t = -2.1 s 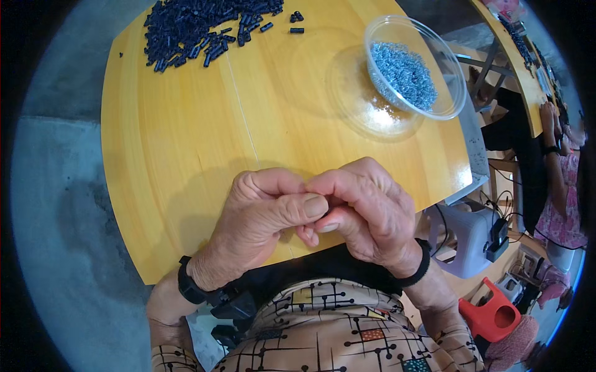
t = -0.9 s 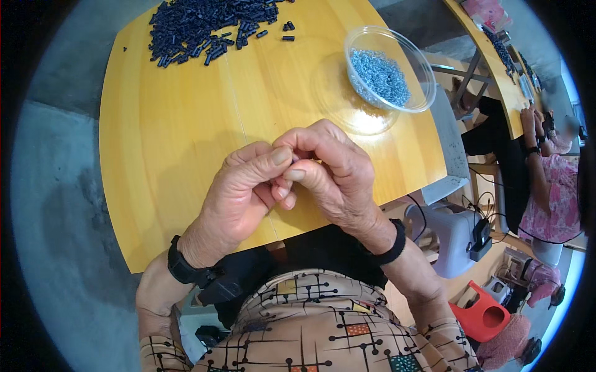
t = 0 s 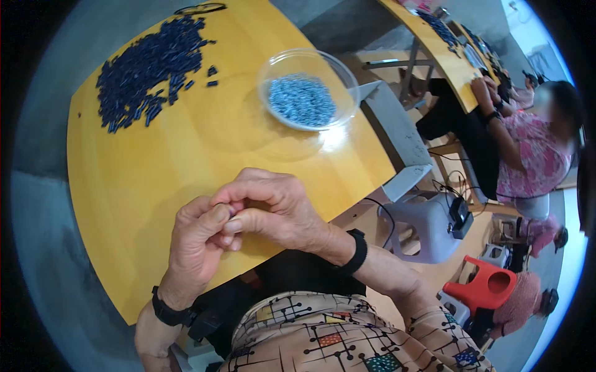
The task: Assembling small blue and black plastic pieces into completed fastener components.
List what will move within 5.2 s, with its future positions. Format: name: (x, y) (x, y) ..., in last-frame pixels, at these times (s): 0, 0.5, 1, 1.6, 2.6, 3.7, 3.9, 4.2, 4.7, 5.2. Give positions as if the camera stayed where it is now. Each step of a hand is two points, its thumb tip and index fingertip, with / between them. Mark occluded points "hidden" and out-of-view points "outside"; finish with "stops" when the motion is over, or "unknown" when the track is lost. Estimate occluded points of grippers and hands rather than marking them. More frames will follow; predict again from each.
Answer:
assembled dark blue cord lock: (344, 171) (396, 155) hidden hidden hidden hidden hidden hidden hidden hidden
dark blue plastic barrel: hidden hidden hidden hidden (202, 160) (149, 141) (148, 141) (149, 141) (191, 160) (239, 184)
left hand: (220, 207)/(234, 208) (220, 203)/(224, 205) (180, 95)/(180, 83) (201, 117)/(203, 112) (204, 168)/(202, 154) (150, 143)/(153, 136) (149, 143)/(152, 136) (150, 143)/(153, 135) (183, 159)/(192, 145) (229, 184)/(236, 172)
right hand: (230, 227)/(220, 203) (396, 165)/(393, 141) (416, 153)/(422, 138) (342, 170)/(333, 153) (261, 176)/(245, 163) (168, 97)/(167, 94) (168, 96)/(167, 94) (165, 94)/(165, 88) (266, 185)/(259, 187) (276, 186)/(273, 178)

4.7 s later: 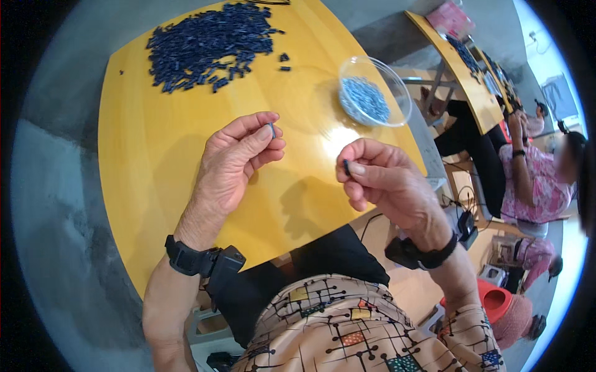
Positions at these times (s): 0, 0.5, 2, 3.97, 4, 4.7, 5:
dark blue plastic barrel: (272, 131) (315, 161) (298, 159) (304, 168) (304, 168) (326, 178) (323, 177)
black plastic plunger: (346, 167) (341, 167) (348, 141) stops
small metal spring: hidden hidden hidden (379, 97) (379, 97) (357, 173) (353, 173)
left hand: (266, 128)/(273, 118) (309, 159)/(313, 150) (300, 162)/(295, 154) (303, 170)/(301, 163) (304, 170)/(301, 163) (322, 186)/(320, 169) (321, 181)/(315, 166)
right hand: (354, 161)/(344, 163) (351, 168)/(345, 161) (364, 157)/(360, 146) (382, 94)/(374, 95) (383, 94)/(375, 95) (366, 172)/(355, 166) (361, 169)/(352, 167)

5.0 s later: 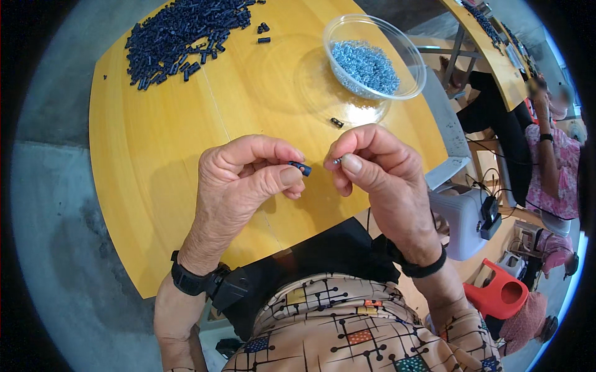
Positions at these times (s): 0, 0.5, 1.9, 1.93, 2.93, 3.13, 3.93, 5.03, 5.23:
dark blue plastic barrel: (300, 168) (299, 165) (306, 176) (306, 176) (293, 161) (292, 163) (312, 178) stops
small metal spring: (338, 161) hidden (318, 178) (318, 178) (314, 184) (307, 189) (322, 179) hidden hidden
left hand: (296, 174)/(291, 154) (295, 167)/(293, 151) (302, 182)/(300, 166) (302, 181)/(299, 166) (282, 158)/(292, 146) (284, 158)/(295, 144) (302, 179)/(306, 164) (311, 185)/(308, 171) (311, 186)/(307, 170)
right hand: (350, 156)/(338, 153) (338, 177)/(327, 168) (322, 179)/(314, 152) (322, 178)/(313, 152) (323, 184)/(311, 160) (316, 188)/(306, 163) (328, 181)/(322, 165) stops

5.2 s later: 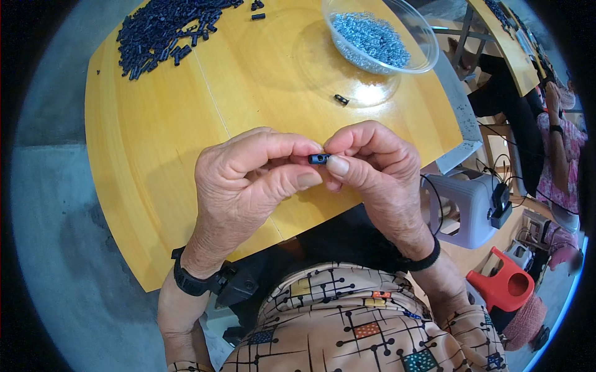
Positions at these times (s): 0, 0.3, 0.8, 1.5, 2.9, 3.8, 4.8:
dark blue plastic barrel: (319, 159) (315, 161) (317, 165) (315, 169) (299, 157) (300, 151) (305, 158)
black plastic plunger: (341, 100) (341, 100) (341, 100) (341, 100) (341, 100) (324, 159) (324, 160)
left hand: (313, 171)/(308, 153) (312, 171)/(308, 151) (312, 171)/(310, 153) (312, 177)/(306, 159) (302, 168)/(297, 151) (297, 159)/(293, 142) (300, 162)/(297, 145)
right hand: (332, 163)/(329, 148) (334, 165)/(327, 148) (335, 164)/(323, 149) (332, 168)/(323, 151) (341, 147)/(339, 136) (331, 161)/(332, 152) (332, 163)/(331, 151)

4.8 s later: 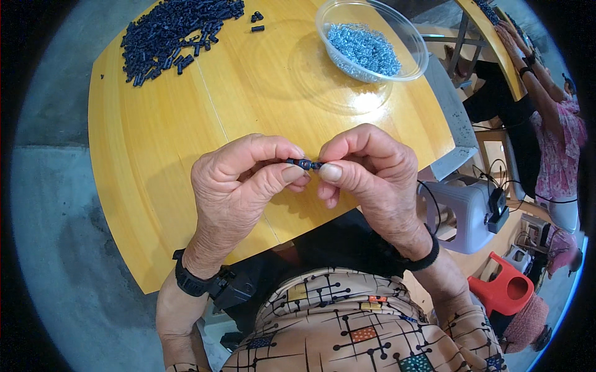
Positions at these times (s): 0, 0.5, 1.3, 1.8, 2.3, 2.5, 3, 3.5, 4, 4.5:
dark blue plastic barrel: (299, 164) (302, 169) (295, 167) (296, 167) (297, 175) (299, 177) (301, 181) (305, 191) (300, 177) (284, 156)
black plastic plunger: (317, 166) (315, 168) (305, 165) (313, 167) (312, 174) (312, 176) (312, 179) (319, 189) (311, 181) (295, 160)
left hand: (295, 168)/(292, 152) (301, 173)/(292, 158) (296, 169)/(286, 157) (295, 170)/(286, 155) (296, 178)/(287, 163) (298, 180)/(289, 165) (303, 185)/(290, 169) (305, 195)/(296, 179) (297, 185)/(295, 168) (286, 161)/(283, 150)
right hand: (325, 168)/(324, 157) (320, 169)/(326, 166) (310, 167)/(315, 164) (313, 172)/(311, 159) (310, 180)/(317, 168) (310, 183)/(318, 170) (315, 183)/(319, 171) (313, 199)/(301, 158) (302, 204)/(285, 144) (295, 170)/(290, 132)

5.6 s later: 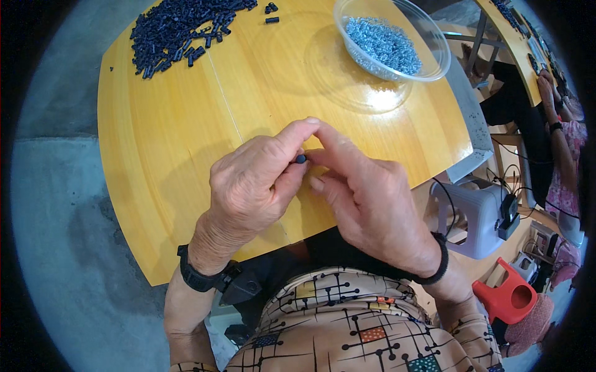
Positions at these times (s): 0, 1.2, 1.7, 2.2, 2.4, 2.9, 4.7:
left hand: (295, 158)/(310, 123) (310, 162)/(323, 110) (300, 166)/(323, 112) (296, 165)/(325, 108) (299, 166)/(322, 110) (295, 166)/(326, 119) (303, 162)/(291, 99)
right hand: (326, 181)/(319, 129) (306, 166)/(306, 149) (306, 166)/(314, 153) (307, 166)/(312, 152) (306, 166)/(311, 154) (307, 166)/(303, 152) (319, 179)/(294, 142)

